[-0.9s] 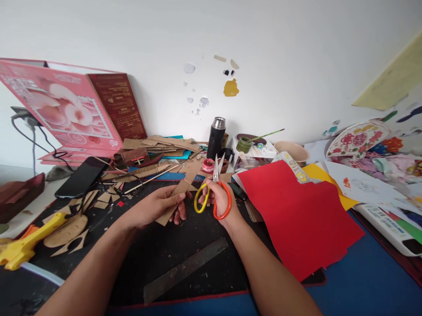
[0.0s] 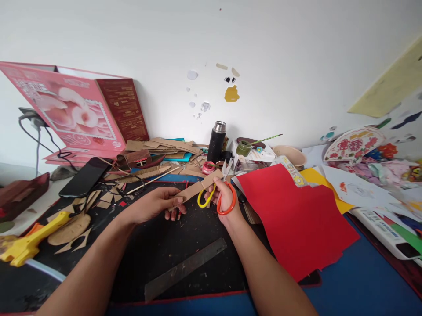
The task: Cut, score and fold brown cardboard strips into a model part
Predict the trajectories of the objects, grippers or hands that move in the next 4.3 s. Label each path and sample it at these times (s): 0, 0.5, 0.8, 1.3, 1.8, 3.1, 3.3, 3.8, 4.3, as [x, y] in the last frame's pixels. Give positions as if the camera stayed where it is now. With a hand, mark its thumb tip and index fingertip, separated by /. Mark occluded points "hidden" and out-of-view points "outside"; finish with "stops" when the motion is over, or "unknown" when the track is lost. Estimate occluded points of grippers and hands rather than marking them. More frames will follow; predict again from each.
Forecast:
brown cardboard strip: [198, 187] [198, 187] [194, 193] [190, 197] [196, 190] [197, 190] [198, 190] [191, 199] [181, 212]
scissors with orange and yellow handles: [220, 187] [219, 187] [215, 189] [210, 193] [215, 189] [217, 188] [217, 188] [210, 193] [205, 196]
left hand: [188, 199]/[184, 209] [189, 198]/[186, 208] [191, 197]/[188, 210] [194, 197]/[187, 208] [193, 196]/[183, 209] [191, 203]/[186, 211] [193, 202]/[187, 211] [194, 201]/[188, 210] [195, 202]/[192, 213]
right hand: [212, 175]/[214, 185] [211, 176]/[212, 186] [206, 178]/[208, 187] [200, 182]/[201, 189] [207, 177]/[209, 187] [208, 177]/[211, 186] [207, 178]/[210, 187] [200, 183]/[201, 189] [193, 187]/[194, 195]

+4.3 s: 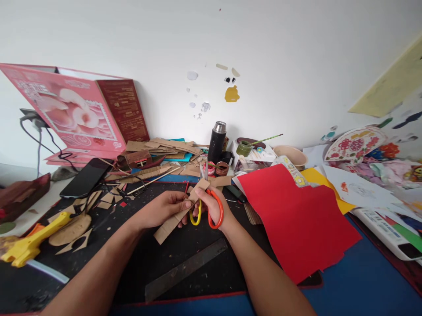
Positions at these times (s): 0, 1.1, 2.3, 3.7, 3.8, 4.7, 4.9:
brown cardboard strip: [181, 212] [174, 221] [182, 208] [181, 214] [182, 215] [189, 222] [190, 223]
scissors with orange and yellow handles: [206, 196] [207, 195] [214, 191] [209, 194] [210, 193] [216, 188] [217, 186]
right hand: [194, 187]/[195, 195] [196, 186]/[197, 193] [205, 180]/[208, 188] [198, 185]/[199, 190] [200, 183]/[199, 188] [209, 176]/[204, 182] [210, 175]/[205, 181]

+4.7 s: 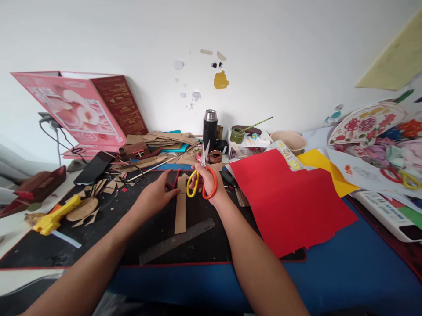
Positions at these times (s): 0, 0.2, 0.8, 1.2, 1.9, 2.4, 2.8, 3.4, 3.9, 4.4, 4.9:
scissors with orange and yellow handles: [202, 173] [203, 171] [201, 173] [199, 174] [193, 177] [189, 184] [189, 181] [182, 184] [193, 181] [193, 185] [190, 180]
clear plastic ruler: [177, 241] [177, 241] [181, 242] [177, 211] [166, 186] [168, 188] [168, 188] [170, 190] [170, 191] [171, 190] [175, 198]
left hand: [179, 189]/[174, 172] [174, 227]/[171, 219] [172, 250]/[174, 250] [161, 221]/[162, 225] [149, 200]/[159, 199] [150, 201]/[159, 200] [151, 201]/[160, 200] [153, 203]/[162, 201] stops
right hand: [193, 161]/[192, 168] [193, 159]/[192, 167] [192, 160]/[192, 169] [189, 161]/[190, 171] [186, 164]/[190, 176] [174, 186]/[189, 188] [174, 188]/[186, 188] [177, 185]/[186, 190] [193, 182]/[195, 176] [192, 186]/[197, 183] [170, 188]/[179, 204]

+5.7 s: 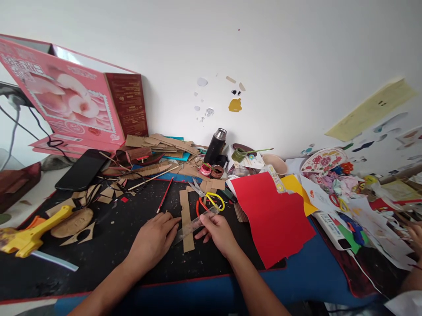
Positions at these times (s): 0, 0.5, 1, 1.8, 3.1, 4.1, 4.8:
brown cardboard strip: [187, 220] [187, 220] [190, 200] [183, 197] [187, 194] [186, 200] [185, 195]
clear plastic ruler: [194, 225] [190, 231] [197, 220] [202, 174] [204, 181] stops
left hand: [176, 223]/[182, 221] [190, 209]/[187, 210] [196, 192]/[192, 190] [184, 170]/[186, 180] [188, 185]/[189, 186] [192, 182]/[192, 185] [192, 181]/[188, 174]
right hand: [200, 214]/[196, 223] [198, 217]/[194, 228] [212, 206]/[205, 219] [211, 169]/[205, 187] [211, 173]/[200, 189] [206, 174]/[201, 195] [205, 175]/[200, 195]

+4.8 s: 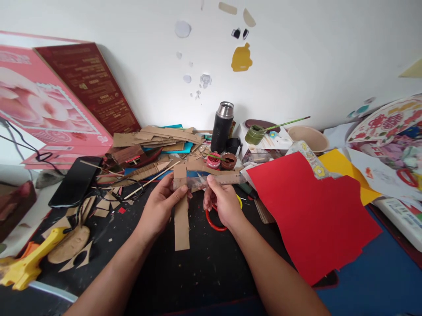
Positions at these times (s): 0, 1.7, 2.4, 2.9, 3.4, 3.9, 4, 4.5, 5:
brown cardboard strip: [181, 208] [189, 216] [182, 217] stops
left hand: [190, 185]/[187, 173] [188, 182]/[191, 190] [191, 182]/[189, 192] [189, 182]/[188, 192] stops

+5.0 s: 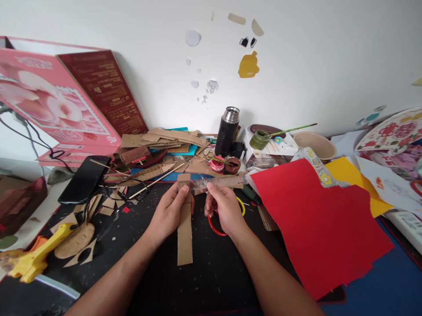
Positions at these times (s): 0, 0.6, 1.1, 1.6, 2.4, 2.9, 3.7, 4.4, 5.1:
brown cardboard strip: [185, 219] [185, 219] [188, 218] [192, 221] [189, 202] [190, 200] [181, 176] [210, 186] [208, 186]
clear plastic ruler: [212, 185] [213, 185] [216, 186] [220, 185] [224, 183] [224, 183] [221, 189] [219, 183] [218, 185]
left hand: [193, 185]/[191, 198] [194, 184]/[192, 196] [198, 187]/[198, 196] [204, 197]/[203, 197] [192, 186]/[196, 188] [190, 185]/[194, 187] [169, 176]/[166, 177] [186, 182]/[199, 182] [188, 184]/[187, 199]
right hand: [207, 180]/[208, 203] [207, 181]/[208, 205] [204, 183]/[204, 208] [206, 181]/[204, 204] [206, 181]/[201, 196] [203, 182]/[201, 197] [201, 187]/[193, 199] [205, 183]/[203, 209] [206, 182]/[204, 209]

